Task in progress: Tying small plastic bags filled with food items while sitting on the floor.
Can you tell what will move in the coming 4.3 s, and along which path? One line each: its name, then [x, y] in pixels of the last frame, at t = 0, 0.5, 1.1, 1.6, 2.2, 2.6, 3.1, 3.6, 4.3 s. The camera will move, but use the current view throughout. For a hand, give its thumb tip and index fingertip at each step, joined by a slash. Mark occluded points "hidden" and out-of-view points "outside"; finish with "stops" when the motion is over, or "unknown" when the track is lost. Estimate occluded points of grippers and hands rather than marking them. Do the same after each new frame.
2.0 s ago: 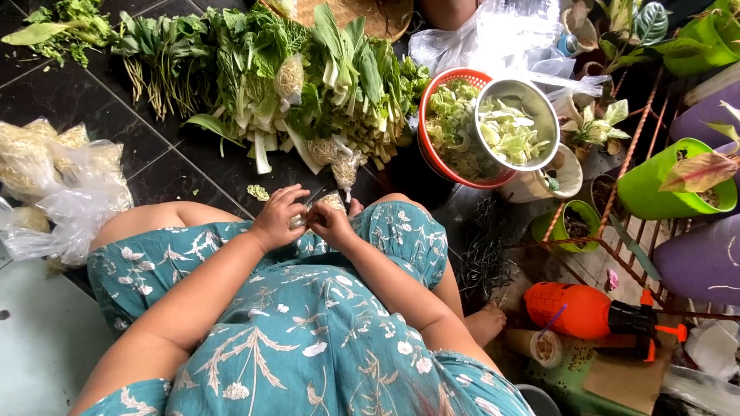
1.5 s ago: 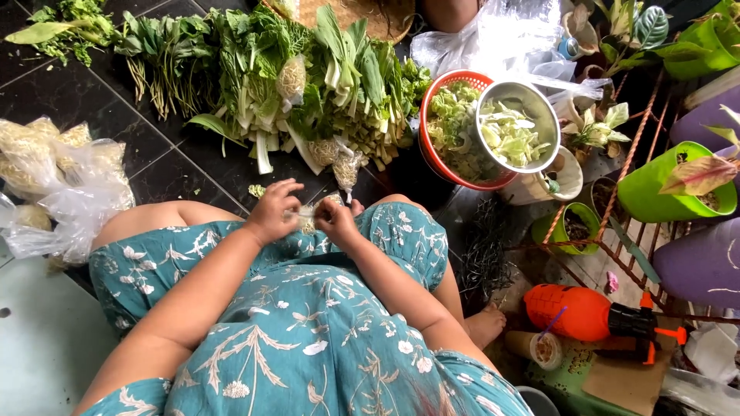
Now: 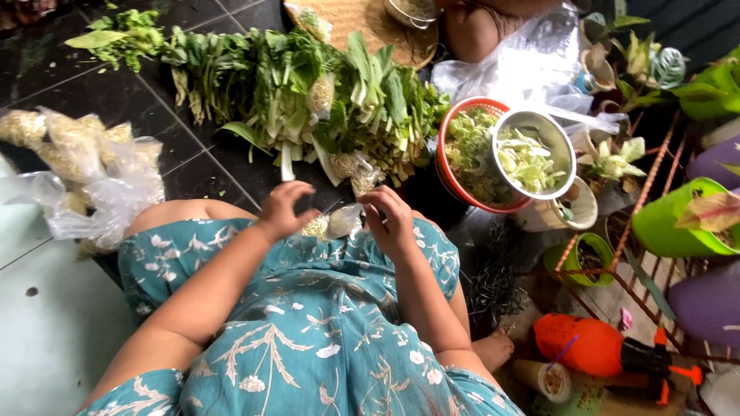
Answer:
small plastic bag of bean sprouts: [343, 221] [304, 221] [64, 151] stops
small plastic bag of bean sprouts: [314, 226] [314, 226] [314, 226] [314, 226] [314, 226] [314, 226] [318, 223] [321, 220] [333, 186]
small plastic bag of bean sprouts: [346, 219] [346, 219] [346, 219] [341, 218] [341, 219] [342, 219] [344, 230] [357, 227] [357, 200]
small plastic bag of bean sprouts: hidden hidden hidden [279, 199] [258, 213] [262, 211] [263, 221] [258, 190] [175, 202]
left hand: [319, 214]/[313, 195] [297, 180]/[297, 183] [141, 186]/[123, 175] [133, 170]/[113, 166] [260, 219]/[254, 199] [265, 211]/[254, 204] [262, 229]/[258, 216] [261, 201]/[248, 181] [187, 211]/[160, 200]
right hand: [366, 202]/[357, 202] [352, 214]/[350, 194] [350, 216]/[347, 200] [340, 230]/[337, 222] [333, 237]/[334, 227] [333, 236]/[333, 227] [301, 250]/[284, 239] [316, 224]/[320, 216] [327, 215]/[334, 203]

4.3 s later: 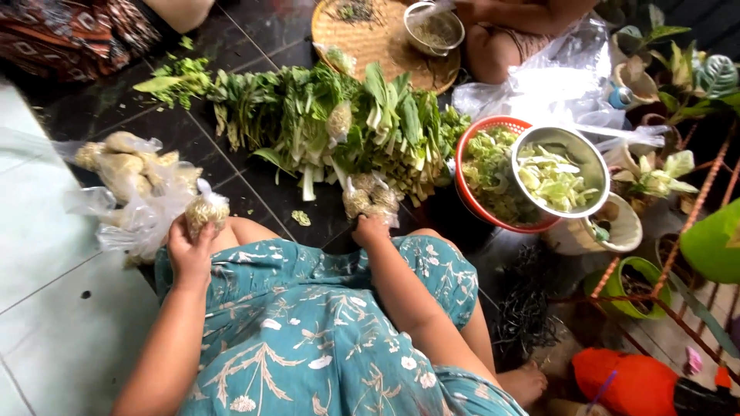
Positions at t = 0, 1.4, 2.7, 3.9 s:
small plastic bag of bean sprouts: [382, 216] [387, 231] stops
small plastic bag of bean sprouts: [206, 213] [229, 200] [250, 233] [259, 233]
left hand: [218, 222]/[198, 212] [242, 214]/[212, 199] [253, 248]/[237, 231] [260, 248]/[246, 231]
right hand: [353, 231]/[361, 219] [474, 270]/[473, 281] [469, 271]/[467, 282] [475, 281]/[473, 290]

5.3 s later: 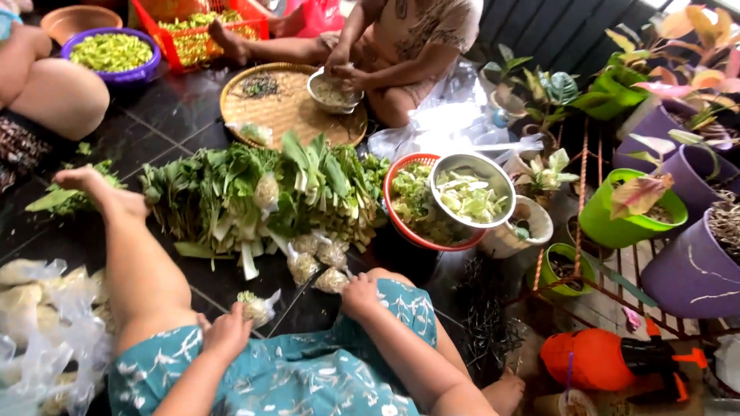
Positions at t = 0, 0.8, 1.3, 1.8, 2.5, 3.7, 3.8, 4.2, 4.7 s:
small plastic bag of bean sprouts: [257, 310] [198, 252] [272, 288] [268, 299] hidden [289, 329] [295, 325] [295, 328] [292, 322]
left hand: [252, 323]/[242, 310] [201, 261]/[183, 255] [274, 298]/[268, 282] [278, 310]/[274, 287] [71, 145]/[97, 145] unknown
right hand: [340, 308]/[350, 292] [290, 326]/[285, 304] [280, 292]/[279, 270] [284, 304]/[282, 302] [286, 323]/[280, 318] [294, 321]/[290, 316] [303, 317]/[300, 312] [314, 315]/[310, 311] [319, 298]/[316, 293]

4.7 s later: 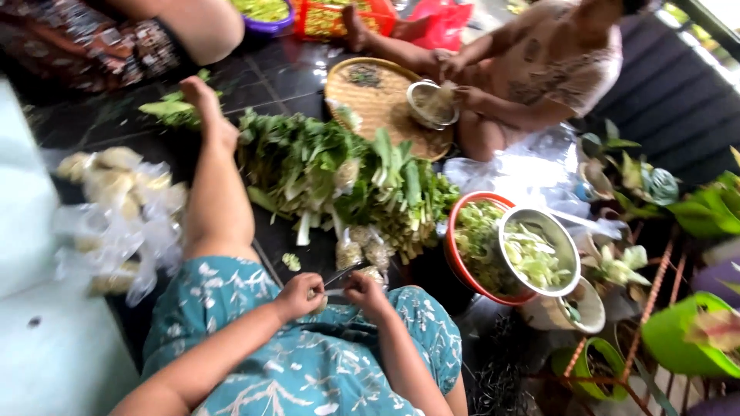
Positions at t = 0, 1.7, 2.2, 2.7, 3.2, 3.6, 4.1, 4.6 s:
small plastic bag of bean sprouts: [348, 253] [348, 253] [348, 253] [336, 247] [296, 269] [292, 277] stops
small plastic bag of bean sprouts: [317, 300] outside outside [71, 178] stops
left hand: [278, 227]/[275, 222] [178, 65]/[179, 67] [180, 63]/[176, 66] [188, 66]/[182, 68] [304, 274]/[307, 250] [299, 271]/[296, 265] [300, 280]/[304, 268] [300, 277]/[301, 260]
right hand: [346, 290]/[345, 284] [350, 267]/[347, 263] [361, 255]/[360, 253] [337, 235]/[332, 232] [319, 260]/[320, 252] [307, 263]/[315, 255] [299, 276]/[308, 262] [304, 273]/[304, 265]

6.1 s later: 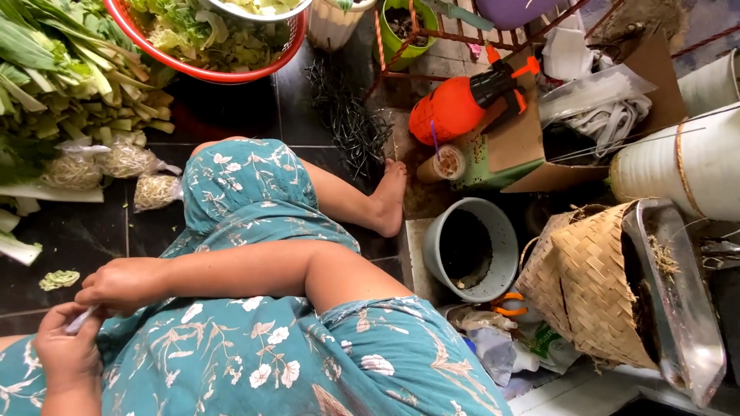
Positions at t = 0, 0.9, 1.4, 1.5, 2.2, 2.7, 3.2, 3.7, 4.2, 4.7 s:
small plastic bag of bean sprouts: hidden [108, 302] [100, 297] [99, 296] [86, 286] [108, 321] [101, 317] [117, 346] outside outside
left hand: [100, 311]/[85, 304] [76, 319]/[67, 313] [120, 316]/[105, 300] [119, 315]/[108, 304] outside outside outside [137, 315]/[118, 300] outside outside
right hand: [111, 312]/[96, 305] [114, 284]/[101, 279] [93, 323]/[87, 321] [89, 325]/[80, 321] [111, 265]/[98, 266] [116, 278]/[101, 287] [99, 269]/[91, 268] [94, 317]/[80, 318] [123, 259]/[112, 263] [128, 227]/[120, 224]

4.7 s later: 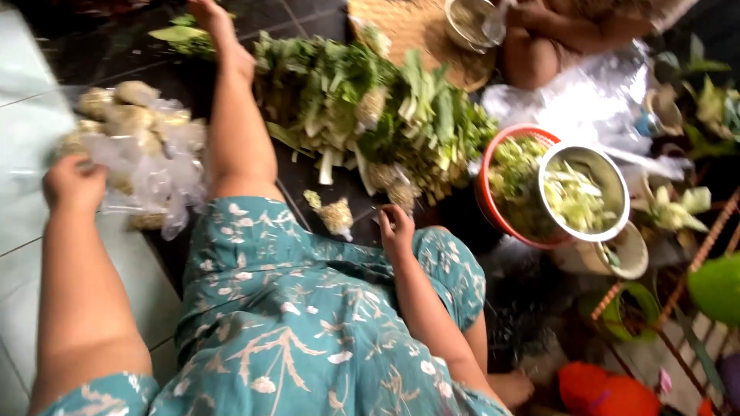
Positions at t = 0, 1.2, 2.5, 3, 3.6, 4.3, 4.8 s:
small plastic bag of bean sprouts: [335, 216] [329, 226] [322, 240] [338, 235] [348, 244] [312, 240] [112, 49]
left hand: [98, 165]/[82, 156] [319, 241]/[319, 226] [317, 237]/[318, 231] [325, 238]/[322, 222] [323, 227]/[319, 208] [316, 200]/[310, 204] [161, 70]/[160, 60]
right hand: [380, 215]/[379, 210] [335, 236]/[337, 234] [352, 224]/[351, 221] [369, 229]/[367, 224] [374, 227]/[372, 220] [357, 229]/[350, 224] [358, 233]/[355, 227]

